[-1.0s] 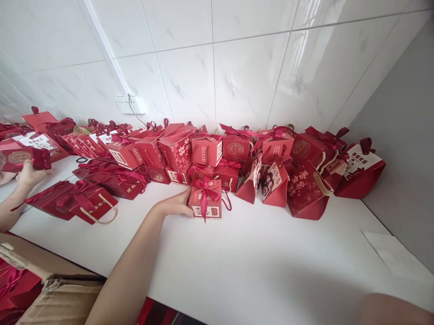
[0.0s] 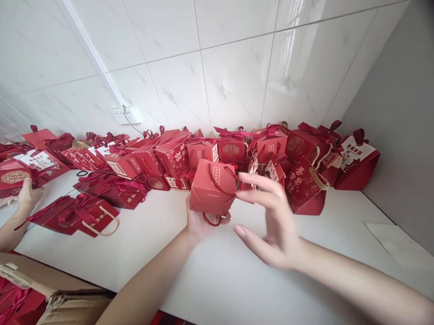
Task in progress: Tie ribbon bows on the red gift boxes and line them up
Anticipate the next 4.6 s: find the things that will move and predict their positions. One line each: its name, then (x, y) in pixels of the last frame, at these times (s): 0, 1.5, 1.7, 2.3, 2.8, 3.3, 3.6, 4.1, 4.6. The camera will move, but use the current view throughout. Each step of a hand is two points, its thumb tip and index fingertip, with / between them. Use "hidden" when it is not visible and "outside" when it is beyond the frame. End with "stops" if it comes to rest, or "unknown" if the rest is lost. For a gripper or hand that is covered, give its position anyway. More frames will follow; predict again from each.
small red gift box with ribbon bow and cord handles: hidden hidden (202, 200) (204, 213) (202, 211) (209, 213) (205, 203) (199, 216) (199, 216)
right hand: (240, 234)/(237, 205) (218, 242)/(205, 242) (218, 242)/(204, 242) (214, 265)/(205, 263) (230, 218)/(224, 210) (235, 215)/(232, 199) (244, 212)/(238, 193) (226, 208)/(223, 203) (219, 228)/(212, 219)

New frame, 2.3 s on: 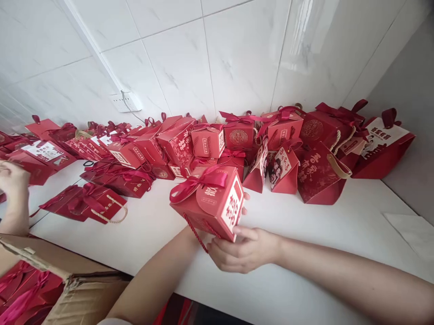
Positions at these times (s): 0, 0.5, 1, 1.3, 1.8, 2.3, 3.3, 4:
small red gift box with ribbon bow and cord handles: (209, 201) (206, 200) (214, 201) (210, 192) (204, 205) (205, 204) (210, 206) (211, 205)
right hand: (221, 252)/(212, 250) (235, 206)/(229, 198) (241, 203)/(238, 187) (251, 201)/(244, 181) (233, 197)/(229, 191) (225, 216)/(217, 207) (222, 216)/(216, 202) (224, 220)/(220, 208)

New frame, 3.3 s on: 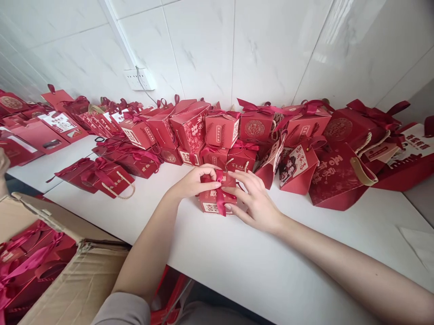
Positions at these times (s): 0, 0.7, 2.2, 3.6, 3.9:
left hand: (221, 185)/(213, 184) (222, 180)/(221, 172) (221, 169)/(218, 172) (225, 196)/(222, 163) (220, 218)/(226, 165)
right hand: (228, 205)/(224, 191) (230, 208)/(227, 197) (231, 207)/(227, 199) (226, 246)/(229, 241) (225, 252)/(229, 246)

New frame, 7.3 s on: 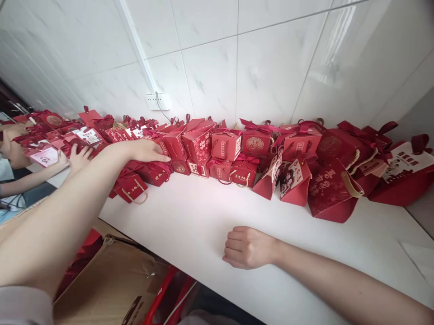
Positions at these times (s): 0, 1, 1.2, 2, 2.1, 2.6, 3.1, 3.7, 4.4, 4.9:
small red gift box with ribbon bow and cord handles: (227, 145) (232, 141) (236, 148) (238, 195) (237, 195) (238, 194) (238, 198) (231, 204) stops
left hand: (171, 152)/(160, 150) (237, 151)/(219, 124) (231, 165)/(217, 122) (222, 193)/(223, 188) (226, 198)/(226, 189) (228, 188)/(233, 190) (242, 191)/(233, 192) (232, 201)/(227, 196) (230, 200)/(228, 198) (220, 193)/(221, 191)
right hand: (223, 258)/(236, 257) (224, 249)/(236, 245) (225, 252)/(234, 246) (228, 228)/(224, 225) (225, 229)/(219, 219) (236, 223)/(226, 217) (242, 198)/(236, 200) (245, 189)/(249, 201) (242, 221)/(259, 231) (246, 185)/(244, 185)

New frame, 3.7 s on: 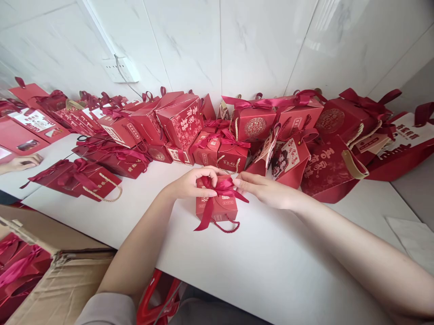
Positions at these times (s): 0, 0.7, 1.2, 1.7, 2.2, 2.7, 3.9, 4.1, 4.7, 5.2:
small red gift box with ribbon bow and cord handles: (217, 199) (218, 199) (219, 198) (219, 197) (221, 198) (226, 207) (217, 202) (222, 193) (227, 194) (228, 197)
left hand: (217, 195)/(212, 189) (215, 193)/(213, 190) (203, 186)/(204, 183) (202, 174)/(200, 173) (207, 211)/(202, 219) (204, 225)/(194, 228) (200, 203)/(191, 221) (204, 187)/(201, 201) (206, 194)/(203, 203) (204, 197)/(199, 206)
right hand: (233, 180)/(238, 192) (230, 220)/(250, 229) (233, 175)/(231, 174) (229, 190)/(234, 197) (229, 185)/(236, 200) (230, 190)/(241, 203) (236, 224)/(230, 211) (234, 214)/(235, 207) (241, 182)/(243, 192) (244, 188)/(249, 198)

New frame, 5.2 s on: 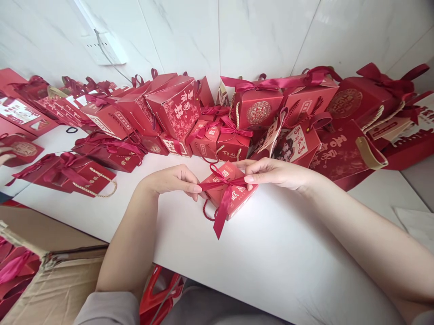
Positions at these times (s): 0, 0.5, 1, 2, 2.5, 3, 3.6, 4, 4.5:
small red gift box with ribbon bow and cord handles: (228, 190) (228, 192) (230, 195) (229, 196) (229, 196) (229, 197) (229, 197) (222, 195) (219, 192)
left hand: (202, 192)/(197, 201) (202, 192)/(200, 202) (197, 189)/(194, 196) (222, 179)/(221, 177) (222, 175)/(215, 181) (219, 176)/(220, 164) (219, 184)/(232, 164) (206, 185)/(209, 168) (208, 186)/(210, 166)
right hand: (245, 182)/(251, 192) (243, 175)/(243, 188) (240, 176)/(240, 188) (238, 185)/(256, 191) (237, 184)/(256, 191) (237, 186)/(255, 191) (236, 181)/(258, 186) (233, 178)/(232, 173) (250, 202)/(231, 201)

